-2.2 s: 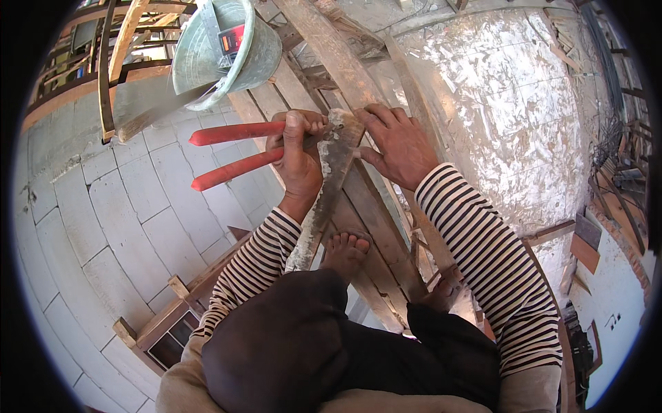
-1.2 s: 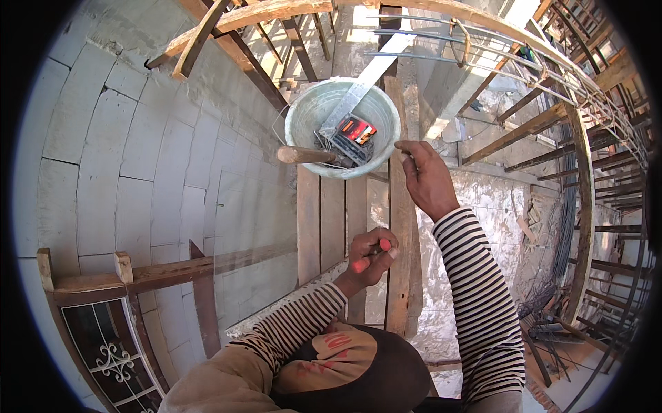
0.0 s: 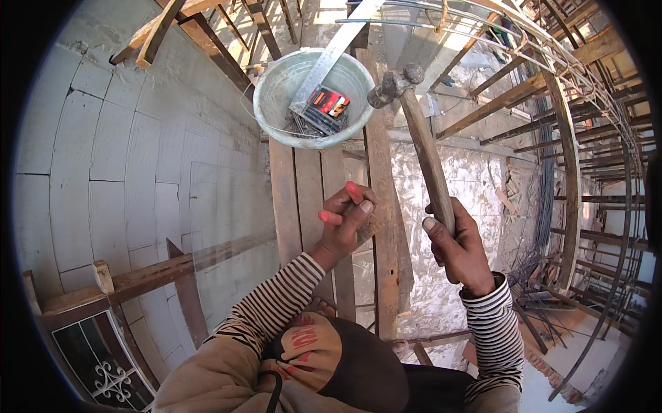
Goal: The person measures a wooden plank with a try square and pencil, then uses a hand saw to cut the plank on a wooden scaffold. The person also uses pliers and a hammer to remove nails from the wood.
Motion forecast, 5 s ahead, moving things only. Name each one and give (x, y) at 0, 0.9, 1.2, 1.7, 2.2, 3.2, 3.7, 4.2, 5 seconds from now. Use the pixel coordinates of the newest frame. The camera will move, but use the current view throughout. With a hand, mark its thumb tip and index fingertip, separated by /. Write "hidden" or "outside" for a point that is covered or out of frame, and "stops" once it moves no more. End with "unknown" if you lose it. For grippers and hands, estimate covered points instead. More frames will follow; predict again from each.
red-handled pliers: (344, 206) (396, 186) (377, 178) (403, 167) (295, 175) (192, 168) (290, 290) (297, 248) (322, 207)
wooden-handled hammer: (424, 150) (423, 251) (484, 254) (440, 238) (436, 241) (434, 224) (442, 216) (462, 221) (428, 213)
cement-crusted wooden plank: (360, 232) (361, 275) (360, 273) (369, 311) (369, 311) (325, 296) (356, 282) (344, 253) (347, 233)
rusty nail: hidden hidden hidden hidden hidden hidden hidden (273, 296) (316, 247)
left hand: (369, 206)/(368, 207) (416, 191)/(410, 196) (403, 184)/(399, 189) (432, 173)/(425, 177) (250, 135)/(267, 136) (157, 157)/(154, 88) (309, 302)/(297, 273) (315, 268)/(307, 248) (333, 211)/(320, 204)
right hand: (427, 233)/(425, 217) (427, 298)/(432, 295) (463, 312)/(456, 305) (428, 287)/(429, 283) (416, 275)/(416, 276) (417, 247)/(424, 238) (432, 226)/(435, 234) (448, 223)/(447, 233) (415, 247)/(416, 245)

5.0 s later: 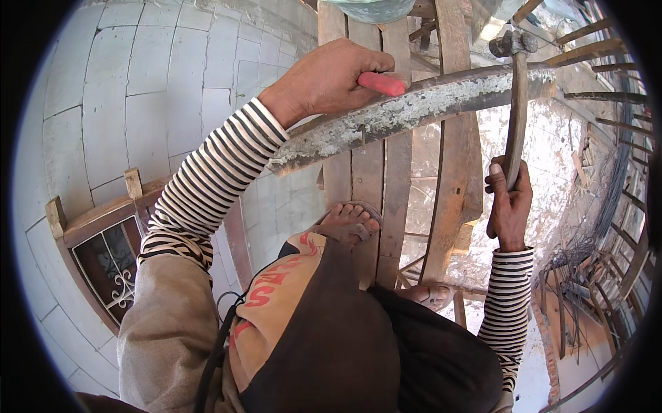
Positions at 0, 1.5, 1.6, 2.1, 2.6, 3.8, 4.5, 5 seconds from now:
red-handled pliers: (374, 82) (376, 82) (370, 84) (293, 103) (301, 113) (331, 112) (306, 112) (286, 96)
wooden-handled hammer: (516, 124) (464, 90) (461, 91) (461, 110) (462, 124) (414, 94) (437, 103) (438, 147)
cement-crusted wooden plank: (403, 112) (412, 125) stops
left hand: (389, 88)/(373, 79) (372, 34)/(409, 44) (335, 27)/(390, 35) (290, 61)/(268, 60) (296, 89)/(274, 115) (314, 97)/(286, 115) (295, 89)/(283, 101) (292, 64)/(304, 57)
right hand: (494, 164)/(495, 165) (412, 104)/(432, 68) (412, 105)/(429, 69) (438, 159)/(444, 150) (441, 173)/(446, 165) (376, 85)/(375, 50) (401, 113)/(403, 79) (434, 199)/(442, 194)

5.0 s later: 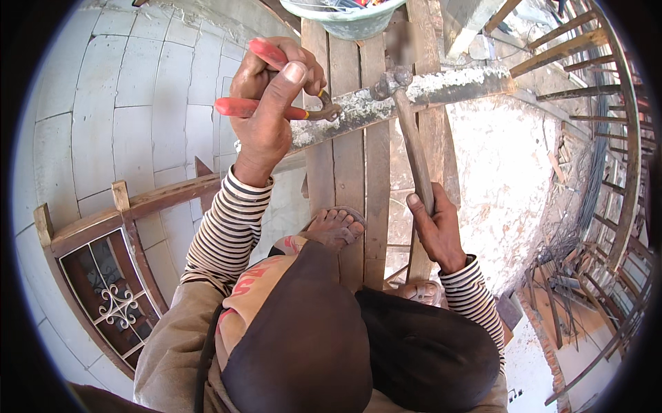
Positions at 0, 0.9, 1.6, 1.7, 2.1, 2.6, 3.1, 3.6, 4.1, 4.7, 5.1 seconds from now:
red-handled pliers: (284, 91) (278, 42) (302, 47) (300, 60) (319, 51) (302, 33) (277, 40) (278, 32) (279, 34) (274, 14) (273, 53)
wooden-handled hammer: (413, 145) (457, 119) (414, 153) (419, 151) (400, 151) (442, 144) (571, 188) (578, 176) (504, 128) (378, 150) (438, 124)
cement-crusted wooden plank: (378, 101) (354, 104) (386, 127) (387, 130) (385, 127) (372, 126) (362, 126) (363, 124) (366, 127) (382, 133) (376, 111)
rusty nail: hidden hidden (328, 113) (328, 116) (331, 110) (335, 102) (320, 107) (319, 98) (317, 97) (337, 78) (350, 123)
left hand: (293, 63)/(300, 61) (305, 20)/(308, 27) (342, 15)/(338, 26) (317, 10)/(319, 22) (339, 11)/(338, 23) (337, 13)/(335, 27) (299, 3)/(306, 20) outside/(297, 15) outside/(300, 14) outside outside/(263, 4)
right hand: (413, 191)/(420, 188) (452, 198)/(445, 190) (419, 199)/(418, 206) (427, 199)/(422, 209) (410, 200)/(415, 203) (444, 214)/(429, 206) (472, 223)/(444, 206) (465, 224)/(442, 209) (442, 204)/(425, 202) (396, 196)/(400, 196) (438, 176)/(453, 168)

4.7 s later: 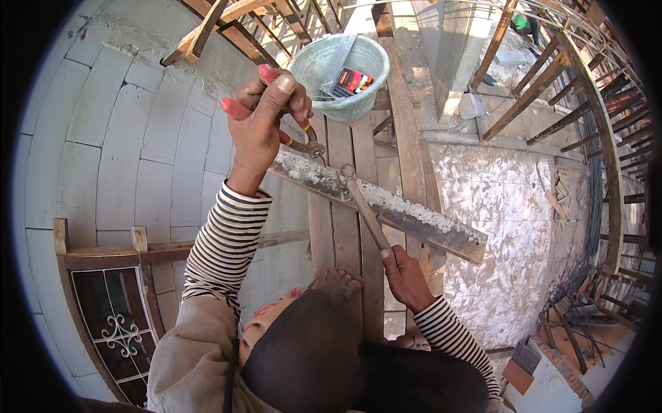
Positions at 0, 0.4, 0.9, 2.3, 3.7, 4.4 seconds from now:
red-handled pliers: (281, 119) (282, 142) (271, 54) (346, 137) (342, 143) (342, 143)
wooden-handled hammer: (367, 215) (414, 187) (423, 192) (431, 184) (348, 81) (348, 81)
cement-crusted wooden plank: (370, 200) (368, 182) (364, 188) (349, 182) (363, 189) (340, 188)
rusty nail: (323, 160) (337, 192) hidden hidden hidden hidden
left hand: (289, 77)/(298, 89) (254, 89)/(273, 101) (229, 44)/(239, 37) (334, 134)/(334, 135) (361, 211)/(379, 182) (363, 221)/(376, 187)
right hand: (384, 252)/(389, 253) (419, 232)/(432, 224) (427, 233)/(439, 221) (422, 240)/(428, 236) (421, 143)/(434, 135) (400, 247)/(402, 204)

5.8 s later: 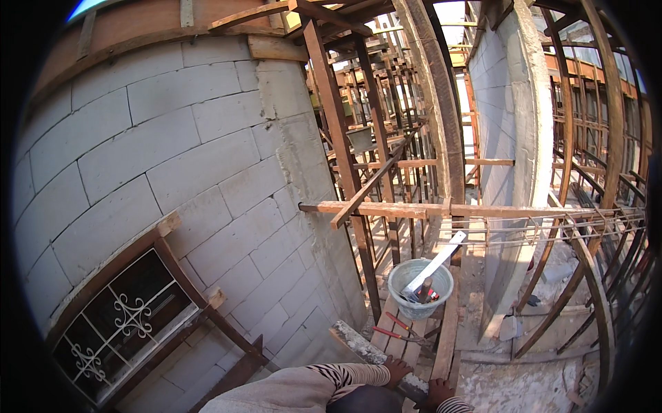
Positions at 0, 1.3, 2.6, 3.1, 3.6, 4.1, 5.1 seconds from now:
cement-crusted wooden plank: (385, 362) (382, 364) (395, 388) (396, 389) (396, 386) (397, 384) (391, 390)
left hand: (388, 389)/(411, 370) (389, 391)/(411, 370) (373, 384)/(390, 364) (370, 377)/(383, 359) (374, 387)/(388, 364) (379, 382)/(393, 367) (376, 396)/(392, 372)
right hand: (414, 409)/(431, 383) (412, 409)/(430, 385) outside/(467, 412) outside/(475, 404) outside/(475, 405) outside/(479, 400) outside/(477, 401)

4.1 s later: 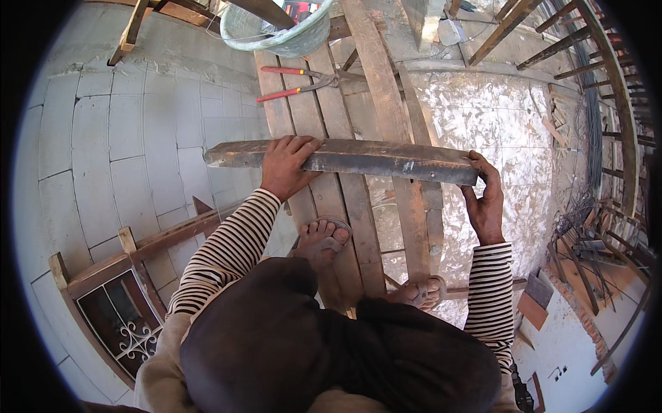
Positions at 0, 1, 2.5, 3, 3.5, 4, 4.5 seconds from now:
cement-crusted wooden plank: (343, 157) (340, 169) (321, 140) stops
left hand: (317, 171)/(320, 141) (328, 189)/(324, 146) (340, 164)/(350, 113) (345, 158)/(351, 107) (343, 157)/(348, 110) (341, 155)/(333, 112) (340, 158)/(333, 115)
right hand: (462, 183)/(474, 160) (449, 189)/(471, 160) (423, 155)/(417, 167) (419, 145)/(414, 159) (422, 144)/(417, 161) (426, 150)/(419, 168) (434, 158)/(425, 175)

